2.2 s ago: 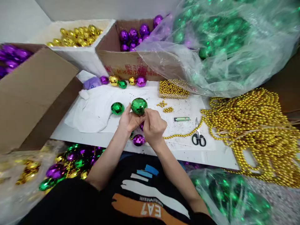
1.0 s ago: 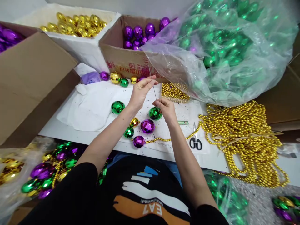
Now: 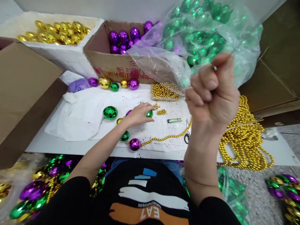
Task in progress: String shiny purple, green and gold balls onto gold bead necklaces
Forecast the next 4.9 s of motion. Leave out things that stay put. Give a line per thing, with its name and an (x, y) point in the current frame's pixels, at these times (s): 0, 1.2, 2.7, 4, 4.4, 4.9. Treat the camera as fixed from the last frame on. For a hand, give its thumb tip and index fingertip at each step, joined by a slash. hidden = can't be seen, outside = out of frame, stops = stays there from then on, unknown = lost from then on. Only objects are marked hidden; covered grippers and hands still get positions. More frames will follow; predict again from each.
large green faceted ball: (148, 114) (141, 117) stops
left hand: (153, 120)/(155, 113) (154, 100)/(156, 99) (162, 118)/(165, 114) (127, 125)/(127, 107) (118, 113)/(117, 105) (104, 86)/(101, 83)
right hand: (221, 46)/(212, 62) (173, 129)/(170, 127) (167, 127)/(167, 130) (207, 128)/(210, 130) (201, 133)/(205, 132) (187, 132)/(188, 133)

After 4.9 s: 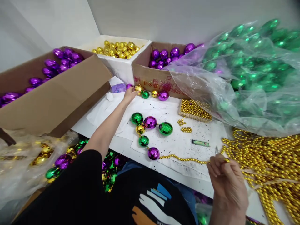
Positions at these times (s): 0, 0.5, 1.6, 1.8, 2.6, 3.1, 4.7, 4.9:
large gold faceted ball: (139, 90) (138, 86) (176, 135) (175, 137) (165, 123) (180, 131) (163, 123) (164, 123)
long threading needle: hidden (208, 133) (213, 138) (200, 133) (204, 126) (187, 136) hidden hidden
left hand: (138, 91)/(136, 88) (147, 86)/(142, 83) (170, 133)/(178, 126) (169, 132)/(180, 132) (160, 116)/(166, 116) (178, 131)/(184, 124) (155, 116)/(166, 120) (156, 115)/(167, 121)
right hand: (223, 161)/(223, 163) (209, 158)/(208, 149) (202, 158)/(202, 156) (197, 150)/(196, 149) (199, 144)/(198, 143) (188, 142)/(186, 142) unknown

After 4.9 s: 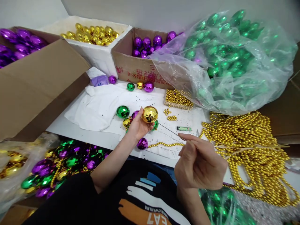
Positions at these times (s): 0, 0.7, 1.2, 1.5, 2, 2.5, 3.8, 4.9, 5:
large gold faceted ball: (150, 114) (150, 115) (150, 115) (150, 115) (152, 115) (172, 121) (178, 135) (166, 128) (166, 128)
long threading needle: hidden (166, 126) (159, 120) (158, 119) (166, 113) (171, 109) hidden hidden (284, 65)
left hand: (141, 106)/(153, 111) (142, 107)/(152, 112) (142, 107)/(153, 112) (142, 108)/(153, 113) (145, 106)/(155, 109) (175, 101)/(174, 101) (149, 219)/(164, 190) (166, 134)/(173, 112) (174, 139)/(182, 123)

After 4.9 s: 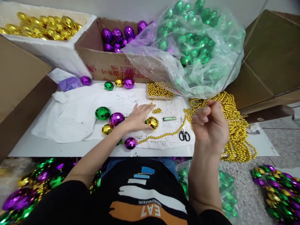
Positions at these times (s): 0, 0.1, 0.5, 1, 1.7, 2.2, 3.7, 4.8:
long threading needle: hidden (233, 50) (289, 108) (268, 58) (236, 63) (218, 104) (153, 123) (152, 124)
left hand: (153, 128)/(156, 106) (161, 132)/(166, 115) (152, 123)/(155, 119) (188, 139)/(187, 129) (184, 135)/(179, 128) (161, 141)/(160, 147) (139, 110)/(140, 107) (137, 109)/(137, 109)
right hand: (216, 100)/(211, 103) (210, 99)/(205, 102) (277, 101)/(269, 108) (226, 106)/(219, 108) (214, 111)/(206, 112) (206, 114)/(202, 116) (165, 133)/(163, 132) (164, 135)/(162, 135)

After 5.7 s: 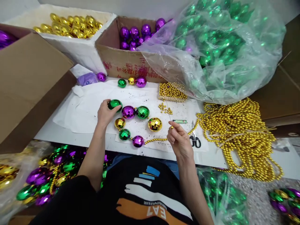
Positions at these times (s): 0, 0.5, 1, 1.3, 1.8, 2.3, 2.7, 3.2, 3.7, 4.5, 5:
large green faceted ball: (115, 105) (143, 105) (141, 104) (143, 105) (151, 112) (152, 115) (152, 113) (153, 114) (136, 104) (157, 110) (144, 107)
long threading needle: (168, 110) (173, 109) (163, 129) (163, 130) (162, 131) (161, 132) (161, 129) (163, 128) (177, 122) (172, 114) (169, 118)
small gold bead: (172, 128) (172, 136) (173, 145) (174, 146) (169, 143) (167, 143) (167, 140) hidden hidden hidden hidden
left hand: (120, 106)/(111, 100) (135, 100)/(138, 100) (134, 98)/(141, 100) (136, 99)/(143, 100) (146, 113)/(150, 101) (148, 116)/(152, 105) (152, 111)/(151, 106) (155, 114)/(153, 105) (134, 103)/(138, 99) (149, 101)/(159, 104) (137, 100)/(148, 103)
right hand: (172, 128)/(170, 123) (182, 132)/(181, 128) (173, 146)/(170, 142) (173, 146)/(170, 143) (168, 144)/(166, 141) (166, 143)/(164, 140) (166, 140)/(163, 138) (167, 137)/(165, 136) (183, 132)/(180, 133) (185, 115)/(180, 114) (192, 134)/(193, 128)

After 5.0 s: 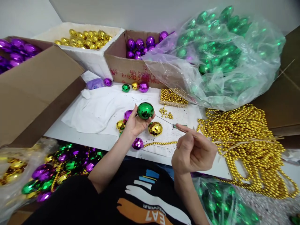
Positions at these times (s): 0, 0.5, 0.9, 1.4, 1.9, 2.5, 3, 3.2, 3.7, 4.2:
large green faceted ball: (145, 111) (145, 111) (146, 111) (146, 111) (147, 112) (148, 112) (162, 110) (171, 114) (170, 126) (176, 133)
long threading needle: (165, 120) (160, 122) (161, 121) (156, 117) hidden hidden (170, 117) (172, 114) (178, 104) (181, 121)
left hand: (138, 104)/(149, 106) (137, 104)/(148, 107) (138, 104)/(149, 106) (138, 104)/(149, 106) (138, 105)/(150, 106) (139, 105)/(151, 106) (160, 97)/(160, 99) (173, 101)/(173, 103) (182, 107)/(186, 110) (170, 110)/(172, 110)
right hand: (186, 136)/(187, 130) (170, 136)/(171, 131) (166, 132)/(168, 128) (158, 124)/(157, 119) (154, 120)/(153, 117) (153, 119)/(150, 115) (171, 118)/(169, 118) (179, 119)/(178, 113) (171, 121)/(168, 119) (192, 117)/(188, 117)

